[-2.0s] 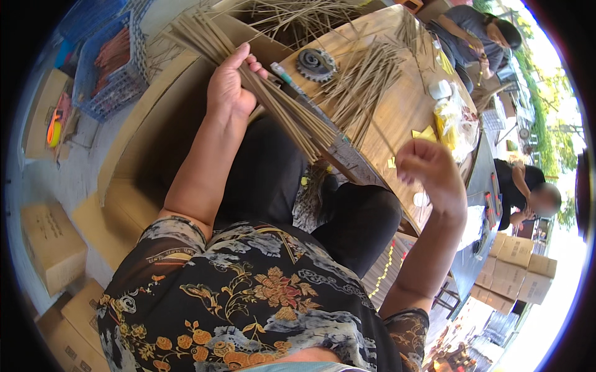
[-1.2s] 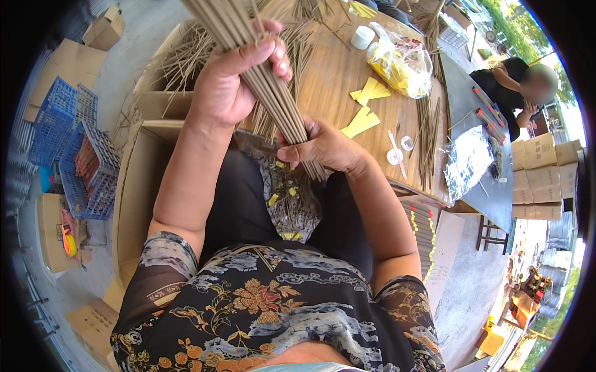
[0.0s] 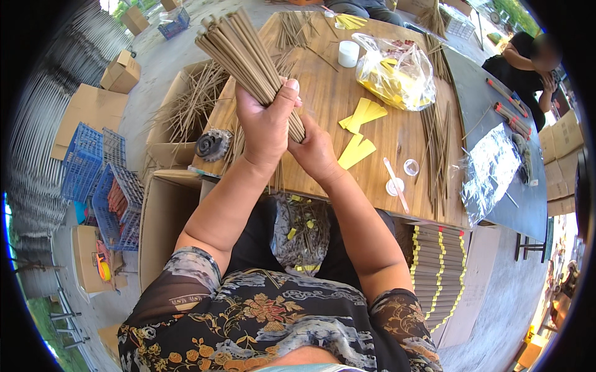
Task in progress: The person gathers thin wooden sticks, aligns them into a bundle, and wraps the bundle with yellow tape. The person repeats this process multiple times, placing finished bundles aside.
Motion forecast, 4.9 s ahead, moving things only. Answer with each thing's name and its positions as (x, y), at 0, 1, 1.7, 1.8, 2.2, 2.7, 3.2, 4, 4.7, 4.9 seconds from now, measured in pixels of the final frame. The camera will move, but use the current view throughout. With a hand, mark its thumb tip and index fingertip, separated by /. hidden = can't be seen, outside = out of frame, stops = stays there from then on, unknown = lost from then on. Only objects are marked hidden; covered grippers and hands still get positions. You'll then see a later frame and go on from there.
bundle of thin wooden sticks: (264, 82) (274, 84) (273, 86) (272, 87) (266, 101) (251, 153) (251, 218) (259, 228) stops
left hand: (298, 87)/(276, 64) (296, 86)/(293, 74) (300, 96)/(291, 69) (303, 101)/(294, 75) (288, 106)/(285, 89) (258, 151)/(262, 134) (244, 213)/(257, 175) (239, 225)/(270, 187) (238, 223)/(276, 187) (228, 190)/(268, 180)
right hand: (282, 135)/(289, 123) (278, 142)/(284, 129) (281, 143)/(285, 126) (281, 143)/(285, 125) (274, 162)/(282, 159) (270, 223)/(280, 219) (276, 276)/(276, 262) (294, 258)/(273, 265) (286, 272)/(275, 264) (280, 278)/(274, 270)

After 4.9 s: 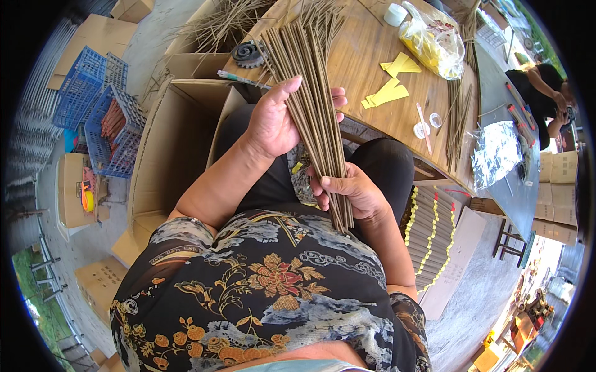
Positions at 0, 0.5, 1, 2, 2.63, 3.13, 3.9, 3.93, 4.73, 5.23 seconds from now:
bundle of thin wooden sticks: (315, 123) (320, 123) (324, 124) (332, 122) (337, 126) (355, 113) (341, 95) (341, 95) (336, 97) (330, 98)
thin wooden stick: hidden hidden hidden (309, 126) (307, 133) (282, 79) hidden hidden hidden hidden
left hand: (293, 76)/(331, 80) (281, 70)/(313, 73) (295, 83)/(301, 84) (286, 78)/(288, 81) (278, 64)/(285, 65) (303, 20)/(304, 23) (351, 84)/(359, 81) (350, 85)/(358, 81) (339, 83)/(353, 79) (340, 89)/(343, 85)
right hand: (323, 179)/(313, 173) (325, 182)/(318, 175) (331, 181)/(322, 175) (336, 174)/(328, 170) (338, 172)/(328, 168) (351, 156)/(343, 151) (337, 138)/(332, 136) (339, 137)/(334, 136) (349, 125)/(340, 122) (338, 132)/(337, 124)

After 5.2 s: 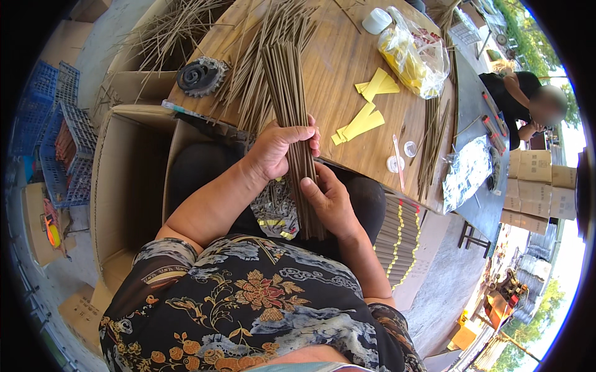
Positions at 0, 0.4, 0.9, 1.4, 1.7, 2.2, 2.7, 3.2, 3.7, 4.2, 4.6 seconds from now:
thin wooden stick: hidden hidden hidden hidden hidden hidden hidden (320, 131) (288, 24) hidden hidden
left hand: (310, 130)/(313, 123) (302, 133)/(322, 117) (303, 130)/(322, 115) (294, 123)/(323, 113) (291, 118)/(319, 112) (285, 104)/(318, 111) (286, 105)/(318, 112) (291, 109)/(318, 113) (294, 116)/(314, 111) (286, 104)/(312, 106) (287, 106)/(312, 108)
right hand: (305, 180)/(303, 165) (321, 171)/(305, 168) (314, 174)/(305, 170) (322, 171)/(309, 164) (322, 170)/(333, 162) (299, 170)/(319, 168) (306, 156)/(315, 160) (325, 143)/(320, 154) outside (298, 169)/(324, 167) (306, 173)/(319, 173)

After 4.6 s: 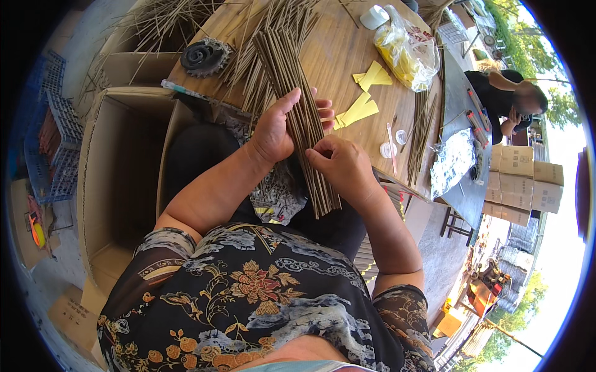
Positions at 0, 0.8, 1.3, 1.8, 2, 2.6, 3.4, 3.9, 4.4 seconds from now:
left hand: (294, 90)/(316, 94) (293, 87)/(324, 100) (302, 97)/(311, 93) (301, 108)/(316, 91) (299, 109)/(318, 95) (302, 107)/(319, 91) (300, 109)/(324, 95) stops
right hand: (310, 155)/(321, 156) (323, 61)/(317, 63) (321, 113)/(333, 115) (321, 143)/(317, 150) (324, 142)/(316, 148) (331, 139)/(314, 146) (326, 140)/(313, 144) (325, 141)/(315, 147) (330, 140)/(316, 146)

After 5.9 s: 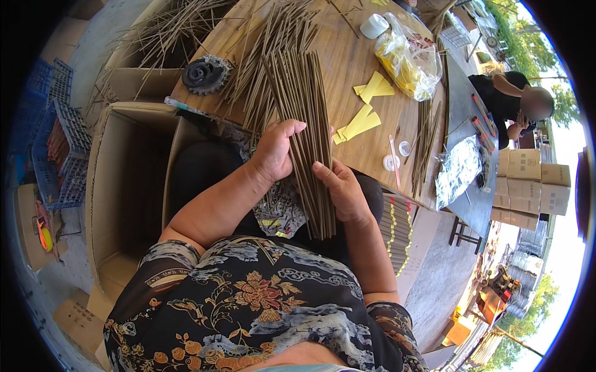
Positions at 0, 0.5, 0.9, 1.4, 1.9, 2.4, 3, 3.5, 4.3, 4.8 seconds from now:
bundle of thin wooden sticks: (306, 140) (308, 141) (309, 143) (311, 143) (311, 143) (322, 162) (333, 199) (322, 206) (317, 204) (318, 184)
left hand: (303, 125)/(323, 121) (305, 121)/(324, 120) (303, 120)/(321, 119) (307, 120)/(320, 117) (307, 121)/(318, 116) (317, 127)/(333, 130) (332, 154)/(350, 152) (328, 160)/(341, 159) (325, 166)/(337, 164) (329, 158)/(336, 159)
right hand: (317, 165)/(307, 163) (318, 165)/(309, 164) (320, 165)/(311, 164) (322, 166)/(313, 162) (322, 166)/(312, 164) (325, 178)/(317, 182) (332, 213)/(325, 215) (333, 221)/(323, 223) (318, 216)/(310, 215) (347, 162)/(341, 169)

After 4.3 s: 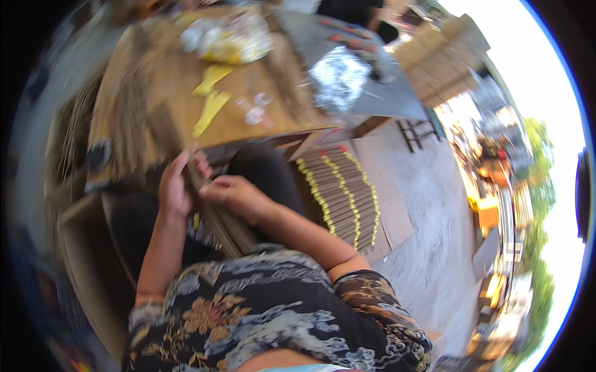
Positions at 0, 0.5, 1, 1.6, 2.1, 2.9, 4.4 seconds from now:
bundle of thin wooden sticks: (200, 184) (193, 170) (189, 144) (178, 142) stops
thin wooden stick: hidden hidden (192, 86) (129, 68) hidden hidden hidden
left hand: (185, 153)/(197, 147) (186, 147)/(193, 145) (182, 118)/(191, 123) (176, 122)/(181, 124) (166, 123)/(182, 116) (171, 131)/(184, 117) (171, 127)/(177, 124)
right hand: (204, 192)/(205, 197) (194, 138)/(202, 148) (188, 67)/(191, 75) (132, 57)/(137, 56) (193, 153)/(188, 161) (196, 152)/(190, 159) (198, 154)/(201, 155)

